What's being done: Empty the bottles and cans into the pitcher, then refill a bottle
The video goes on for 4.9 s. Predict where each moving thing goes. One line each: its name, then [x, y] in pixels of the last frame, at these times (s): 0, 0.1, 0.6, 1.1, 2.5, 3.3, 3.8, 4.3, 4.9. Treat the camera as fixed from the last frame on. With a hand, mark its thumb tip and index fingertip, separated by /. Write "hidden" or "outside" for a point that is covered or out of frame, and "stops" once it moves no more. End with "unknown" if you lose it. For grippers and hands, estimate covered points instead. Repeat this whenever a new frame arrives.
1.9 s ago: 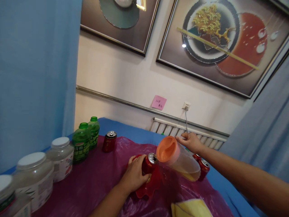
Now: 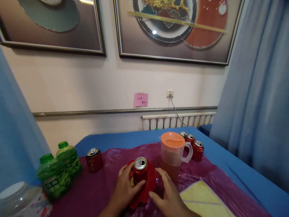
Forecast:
red can with silver top: [140, 171] [142, 173] [165, 176] [213, 158] [210, 162] stops
left hand: [141, 180]/[137, 163] [142, 180]/[138, 162] [145, 182]/[141, 161] [142, 177]/[139, 162] [146, 179]/[142, 164] [118, 160]/[114, 156] [101, 167]/[97, 164] [102, 160]/[94, 158] [108, 155]/[98, 156]
right hand: [153, 194]/[155, 170] [146, 189]/[152, 163] [160, 188]/[163, 164] [209, 157]/[215, 150] [223, 177]/[225, 170] unknown

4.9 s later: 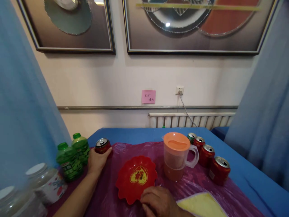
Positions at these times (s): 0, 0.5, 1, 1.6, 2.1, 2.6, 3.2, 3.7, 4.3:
clear pitcher with orange lid: [175, 156] [175, 156] [175, 156] [175, 156] [176, 156] [172, 154] [168, 152] stops
dark red can with black band: [103, 148] [144, 172] [152, 176] [136, 161] [138, 164] [134, 166] [135, 170] stops
left hand: [113, 148]/[104, 148] [155, 176]/[143, 164] [148, 187]/[150, 160] [140, 166]/[134, 154] [140, 171]/[136, 156] [139, 174]/[136, 158] [139, 179]/[138, 160] stops
right hand: [144, 208]/[140, 204] [146, 200]/[155, 170] [151, 205]/[152, 170] [165, 187]/[162, 174] [192, 145]/[192, 153] unknown

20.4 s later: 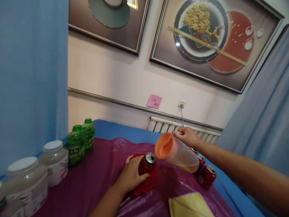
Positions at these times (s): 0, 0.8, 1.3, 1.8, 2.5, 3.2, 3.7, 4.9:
dark red can with black band: [147, 165] [147, 164] [147, 164] [147, 164] [147, 165] [146, 161] [146, 161] [159, 162]
left hand: [147, 176]/[148, 158] [147, 176]/[148, 158] [147, 176]/[148, 157] [147, 176]/[148, 157] [147, 175]/[147, 157] [146, 169]/[144, 154] [147, 168]/[144, 153] [153, 173]/[153, 155]
right hand: [173, 133]/[184, 136] [173, 133]/[184, 137] [173, 134]/[183, 138] [171, 135]/[182, 138] [172, 136]/[182, 140] [189, 142]/[189, 152] [197, 149]/[194, 153] [155, 170]/[161, 153]

